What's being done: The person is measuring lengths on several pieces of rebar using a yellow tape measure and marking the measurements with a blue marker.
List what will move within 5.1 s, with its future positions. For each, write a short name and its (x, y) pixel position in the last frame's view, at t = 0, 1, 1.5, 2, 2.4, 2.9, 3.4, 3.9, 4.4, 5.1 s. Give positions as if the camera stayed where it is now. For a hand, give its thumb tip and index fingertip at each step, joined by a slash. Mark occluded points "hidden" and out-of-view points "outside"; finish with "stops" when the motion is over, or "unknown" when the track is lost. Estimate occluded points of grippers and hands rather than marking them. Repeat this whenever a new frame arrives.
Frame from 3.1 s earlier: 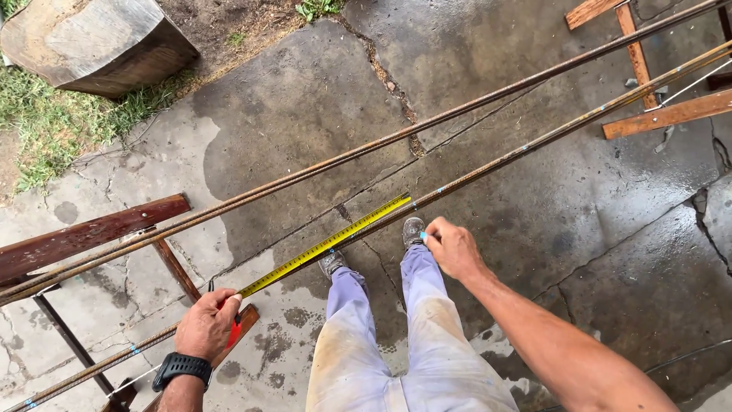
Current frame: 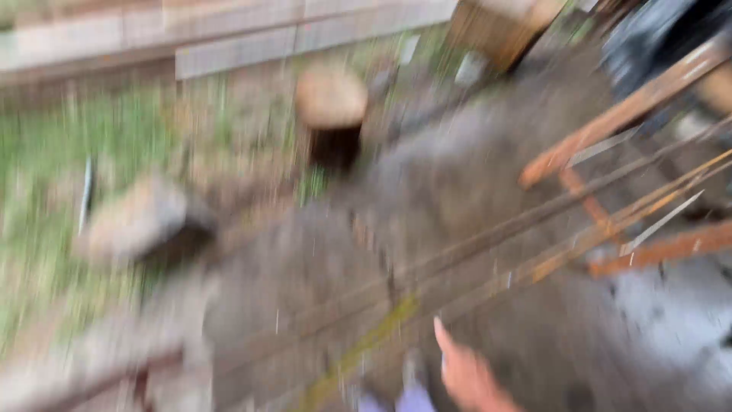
yellow tape measure with red case: hidden (368, 365) (381, 358) (480, 327) (386, 359) (383, 357) (381, 359) (380, 360) (375, 352) (375, 354)
small blue marker: hidden (469, 394) (387, 330) (408, 314) (425, 302) (473, 344) (458, 344) (427, 341) (432, 349) (465, 344)
right hand: (447, 366)/(447, 341) (473, 397)/(463, 387) (391, 331)/(383, 329) (417, 334)/(413, 327) (429, 306)/(423, 297) (477, 348)/(472, 336) (461, 347)/(460, 343) (427, 342)/(429, 340) (437, 350)/(439, 351) (467, 349)/(471, 349)

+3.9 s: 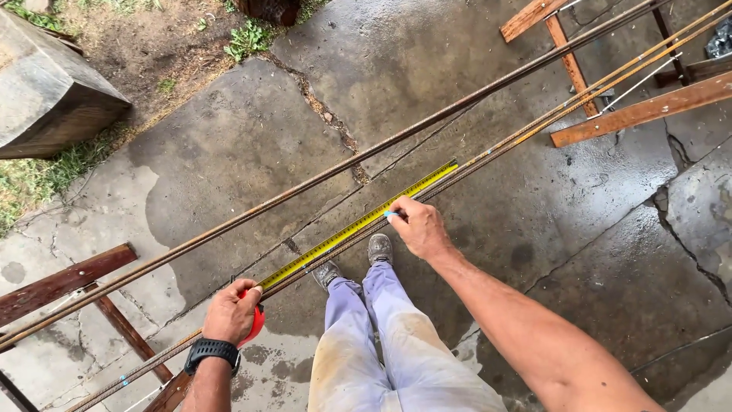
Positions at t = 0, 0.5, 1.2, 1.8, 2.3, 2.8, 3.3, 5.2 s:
yellow tape measure with red case: (341, 237) (335, 230) (335, 230) (339, 240) (337, 237) (338, 239) (338, 237) (351, 221)
small blue marker: (390, 215) (396, 223) (429, 215) (469, 165) (465, 169) (463, 163) (475, 176) (518, 187)
right hand: (391, 216)/(393, 214) (400, 224)/(403, 225) (431, 221)/(435, 220) (471, 168)/(473, 168) (469, 171)/(470, 173) (468, 165)/(468, 167) (478, 178)/(479, 178) (525, 192)/(520, 172)

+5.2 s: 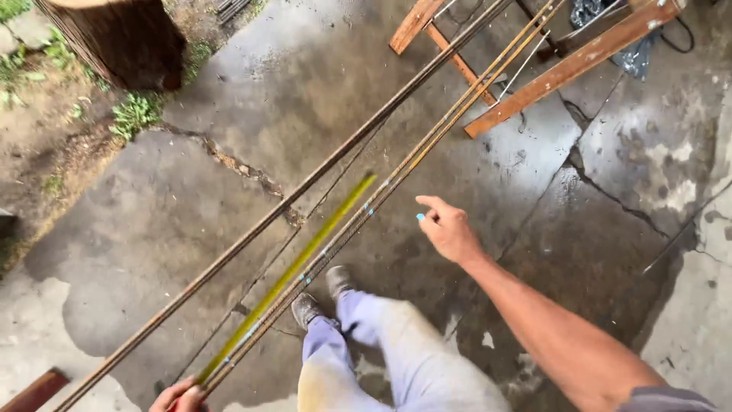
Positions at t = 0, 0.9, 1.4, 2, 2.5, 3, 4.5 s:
yellow tape measure with red case: (280, 285) (402, 164) (397, 167) (395, 173) (393, 169) (391, 163) (399, 168)
small blue marker: (421, 216) (506, 141) (498, 140) (448, 133) (435, 133) (437, 129) (458, 121)
left hand: (204, 398)/(197, 388) (347, 242)/(341, 242) (343, 240)/(340, 238) (345, 241)/(341, 237) (346, 238)/(342, 236) (348, 234)/(344, 232) (352, 237)/(349, 236)
right hand: (427, 220)/(419, 201) (511, 144)/(499, 139) (502, 141)/(489, 137) (452, 135)/(448, 130) (439, 136)/(437, 132) (444, 131)/(441, 131) (462, 124)/(459, 116)

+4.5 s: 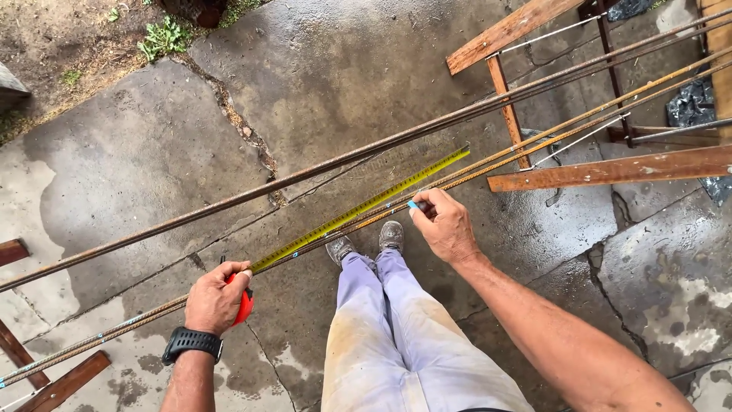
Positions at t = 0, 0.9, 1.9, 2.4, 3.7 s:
small blue marker: (413, 205) (413, 218) (486, 161) (484, 164) (480, 181)
right hand: (416, 209)/(416, 200) (416, 221)/(413, 217) (487, 164)/(488, 161) (486, 168)/(488, 165) (481, 186)/(484, 185)

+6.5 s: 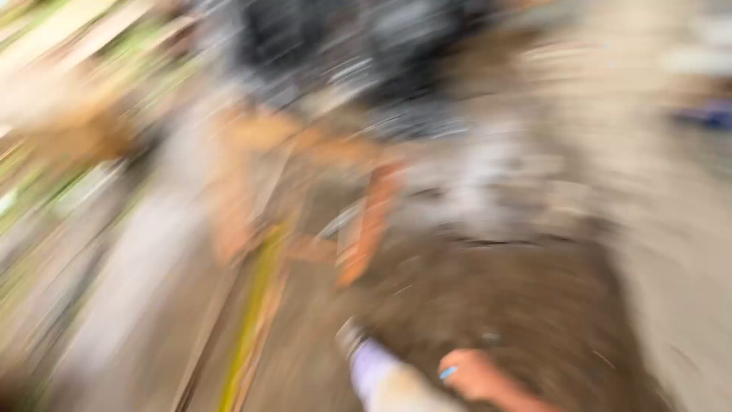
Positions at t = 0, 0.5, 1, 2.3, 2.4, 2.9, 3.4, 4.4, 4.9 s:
small blue marker: (448, 372) (498, 299) (471, 274) (358, 218) (358, 218) (370, 225) (425, 160) (421, 143) (412, 164)
long rusty rebar: (347, 284) (347, 284) (347, 284) (347, 284) (347, 284) (347, 284) (404, 211) (385, 208) (366, 204)
right hand: (460, 386)/(453, 380) (503, 305)/(498, 302) (474, 277)/(469, 274) (363, 219)/(356, 215) (362, 219)/(355, 215) (375, 227)/(370, 224) (423, 166)/(425, 163) (417, 147)/(422, 145) (415, 169)/(414, 164)

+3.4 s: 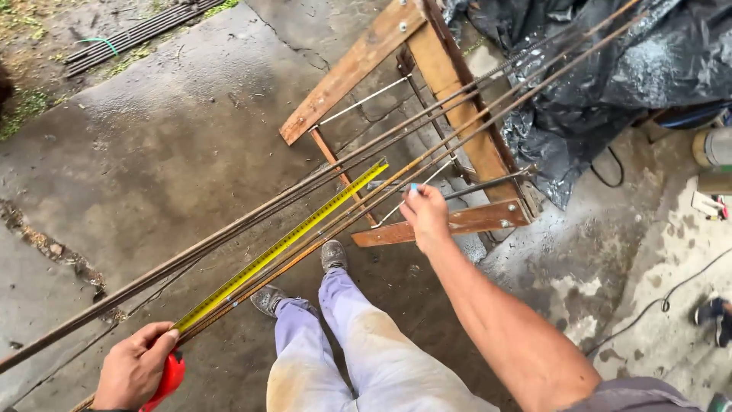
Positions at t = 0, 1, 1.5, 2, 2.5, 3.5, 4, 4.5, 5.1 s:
small blue marker: (414, 188) (417, 167) (402, 192) (401, 178) (399, 179) (399, 177) (398, 176) (361, 242) (323, 235)
long rusty rebar: (360, 213) (349, 217) (336, 225) stops
right hand: (410, 194)/(413, 190) (412, 171)/(417, 168) (404, 199)/(404, 192) (402, 181)/(403, 177) (403, 182)/(404, 180) (403, 179)/(402, 178) (403, 180)/(403, 181) (365, 242)/(348, 209) (325, 237)/(323, 234)

